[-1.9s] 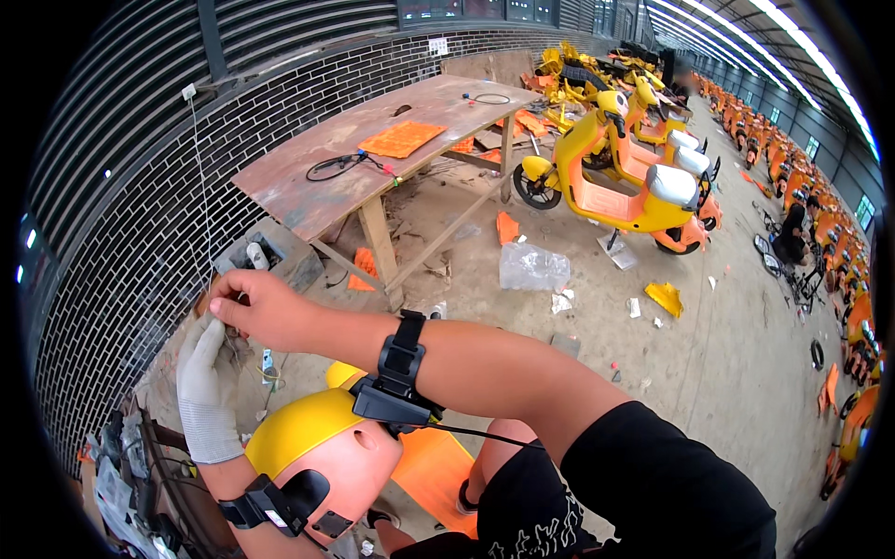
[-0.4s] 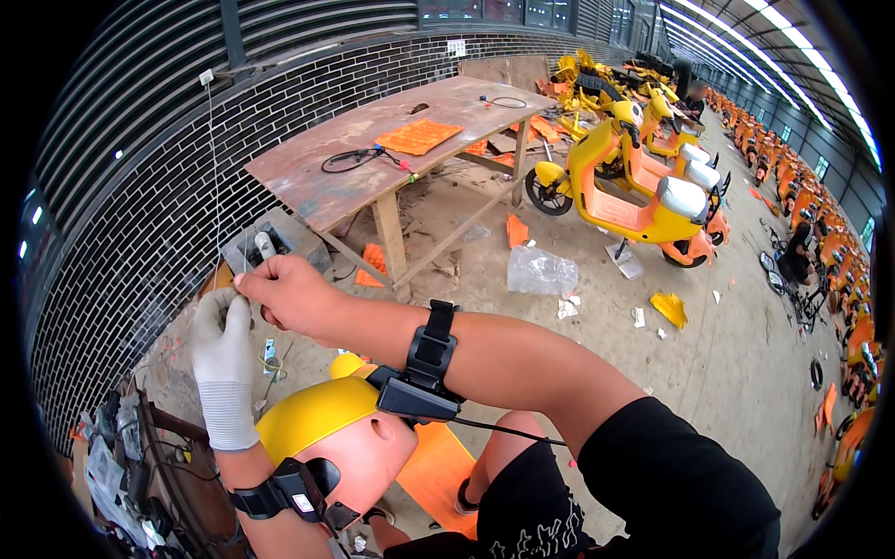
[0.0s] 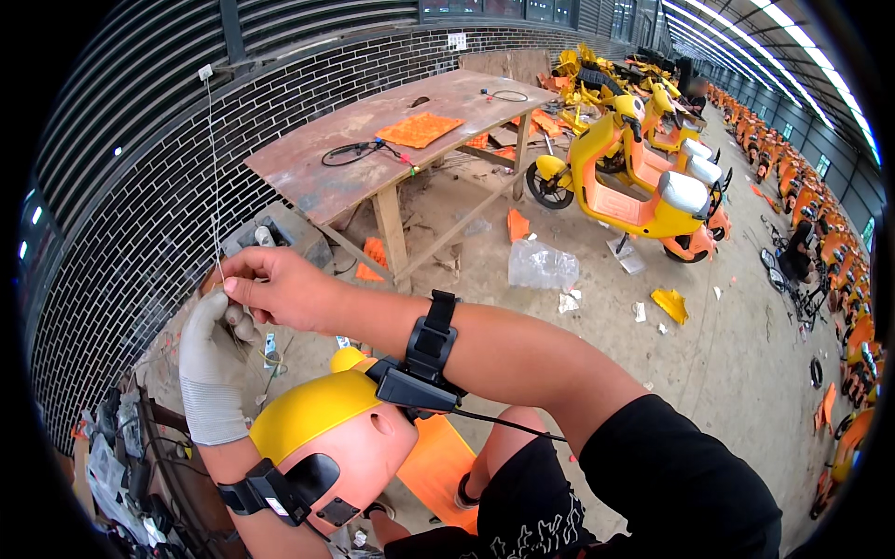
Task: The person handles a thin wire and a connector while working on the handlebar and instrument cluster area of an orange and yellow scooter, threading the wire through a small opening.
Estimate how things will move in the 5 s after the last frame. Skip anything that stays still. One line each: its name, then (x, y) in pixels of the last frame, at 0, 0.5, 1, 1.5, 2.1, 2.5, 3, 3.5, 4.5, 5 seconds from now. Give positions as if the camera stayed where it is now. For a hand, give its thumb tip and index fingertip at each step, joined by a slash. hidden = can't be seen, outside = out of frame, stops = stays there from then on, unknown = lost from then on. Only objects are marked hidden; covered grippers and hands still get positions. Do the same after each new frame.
thin metal wire: (220, 266) (223, 263) (241, 261) (227, 257) (230, 268) (223, 261) (238, 255) (245, 257) (238, 254) hidden
left hand: (219, 290)/(231, 296) (221, 289)/(234, 293) (235, 294)/(241, 296) (220, 296)/(232, 299) (231, 298)/(238, 299) (217, 291)/(225, 303) (235, 292)/(243, 297) (247, 298)/(248, 300) (233, 292)/(238, 283) (226, 289)/(231, 276)
right hand: (229, 287)/(225, 288) (229, 285)/(233, 288) (239, 287)/(246, 289) (227, 289)/(233, 291) (231, 285)/(247, 292) (225, 289)/(229, 290) (235, 283)/(245, 291) (239, 278)/(254, 291) (240, 272)/(244, 279) (236, 268)/(241, 273)

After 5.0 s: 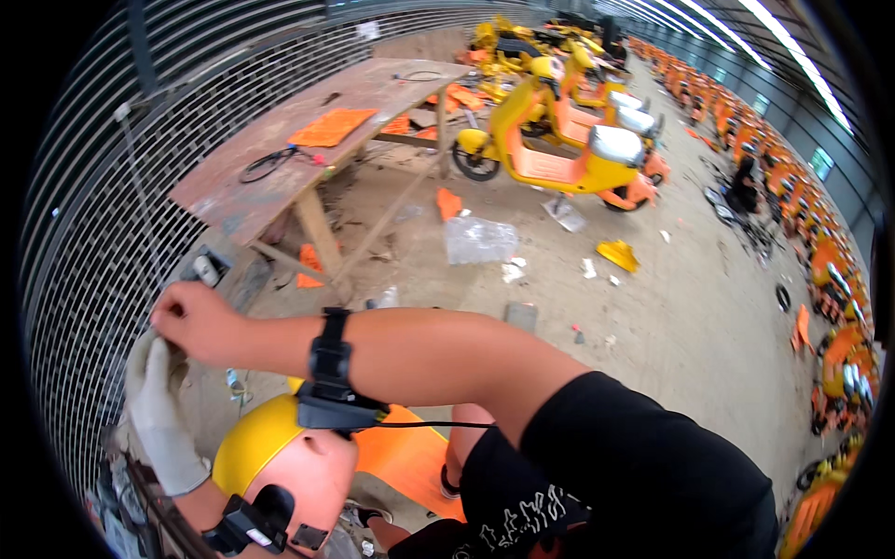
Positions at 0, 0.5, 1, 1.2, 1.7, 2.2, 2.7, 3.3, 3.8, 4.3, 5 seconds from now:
thin metal wire: hidden hidden hidden hidden (135, 321) (147, 314) stops
left hand: (154, 343)/(158, 328) (134, 346)/(147, 330) (136, 349)/(149, 339) (139, 350)/(152, 345) (146, 347)/(155, 355) (149, 346)/(160, 351) (155, 347)/(164, 343) (152, 351)/(159, 344) (149, 343)/(158, 338) (154, 347)/(162, 343) (153, 348)/(163, 344)
right hand: (157, 320)/(163, 323) (151, 323)/(157, 323) (147, 331)/(151, 329) (147, 332)/(151, 332) (151, 339)/(153, 341) (150, 338)/(156, 340) stops

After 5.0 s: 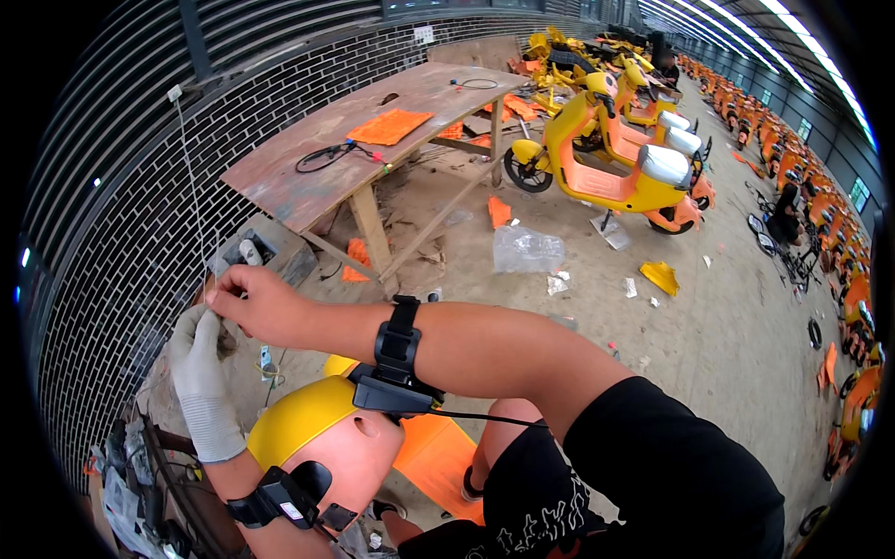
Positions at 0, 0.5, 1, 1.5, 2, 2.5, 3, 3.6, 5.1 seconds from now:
thin metal wire: (208, 277) (216, 265) (217, 274) (227, 271) (224, 275) (229, 269) (218, 274) (206, 281) (206, 282)
right hand: (210, 300)/(220, 304) (216, 302)/(230, 308) (221, 279)/(221, 284) (220, 289)/(226, 298) (217, 286)/(219, 295) (221, 285)/(236, 298) (223, 276)/(237, 291) (208, 301)/(213, 303) (214, 295)/(220, 299)

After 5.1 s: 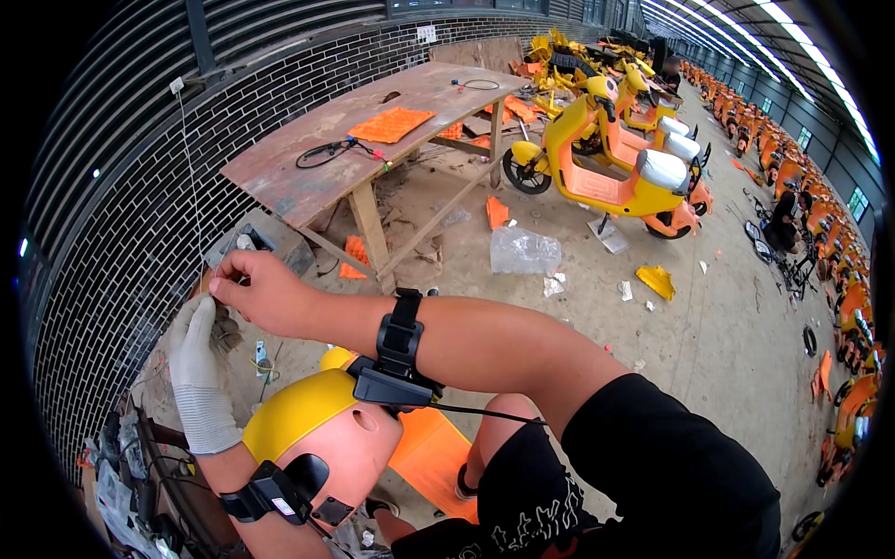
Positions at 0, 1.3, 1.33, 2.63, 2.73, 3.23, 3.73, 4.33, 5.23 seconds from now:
thin metal wire: (206, 274) hidden hidden (241, 298) (241, 292) (227, 300) (237, 251) (213, 279) (219, 266)
left hand: (205, 299)/(215, 293) (194, 311)/(203, 301) (194, 310)/(203, 300) (226, 328)/(232, 328) (226, 327)/(231, 327) (221, 323)/(227, 326) (217, 307)/(220, 291) (211, 309)/(222, 309) (218, 303)/(225, 304)
right hand: (213, 287)/(219, 291) (209, 301)/(210, 299) (208, 301)/(210, 299) (235, 314)/(243, 321) (232, 313)/(239, 320) (220, 317)/(224, 316) (230, 281)/(237, 281) (217, 303)/(222, 298) (214, 286)/(223, 288)

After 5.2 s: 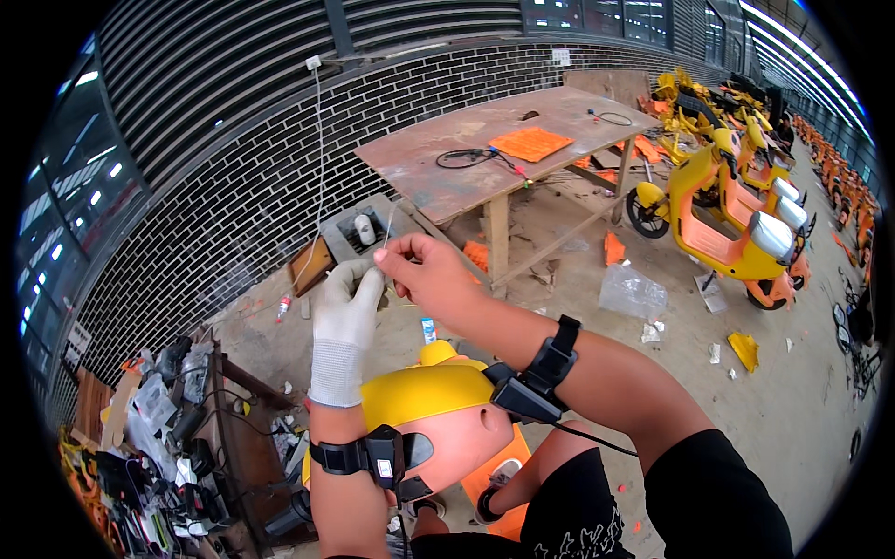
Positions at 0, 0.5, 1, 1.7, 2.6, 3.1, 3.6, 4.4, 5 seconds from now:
thin metal wire: (386, 238) (392, 240) (398, 236) (391, 236) (418, 214) (404, 218) (386, 225) (359, 236) (362, 239)
left hand: (377, 271)/(381, 273) (376, 272)/(388, 276) (386, 270)/(386, 272) (378, 269)/(386, 268) (323, 253)/(325, 245) (378, 265)/(381, 257) (364, 270)/(377, 260) (346, 262)/(354, 254) (355, 265)/(360, 260)
right hand: (380, 254)/(384, 259) (383, 255)/(383, 265) (388, 254)/(392, 263) (385, 255)/(387, 262) (402, 228)/(405, 234) (396, 231)/(396, 234) (383, 247)/(378, 235) (375, 248)/(372, 247) (369, 250)/(376, 258)

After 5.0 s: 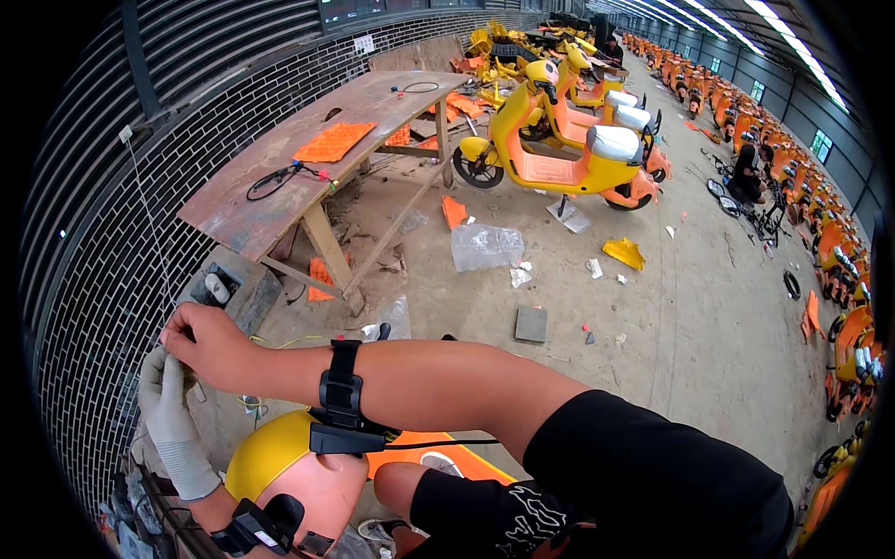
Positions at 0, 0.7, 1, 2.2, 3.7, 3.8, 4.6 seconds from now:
thin metal wire: (161, 328) (150, 335) (150, 346) (147, 352) (171, 294) (170, 298) (184, 298)
left hand: (168, 356)/(173, 347) (164, 361)/(175, 350) (151, 367)/(162, 361) (149, 366)/(164, 364) (171, 353)/(184, 337) (176, 353)/(187, 340) (129, 362)/(140, 353)
right hand: (166, 339)/(177, 343) (162, 339)/(160, 344) (157, 345)/(156, 354) (157, 358)/(160, 363) (171, 332)/(170, 333) (172, 333)/(172, 335) (174, 314)/(198, 327)

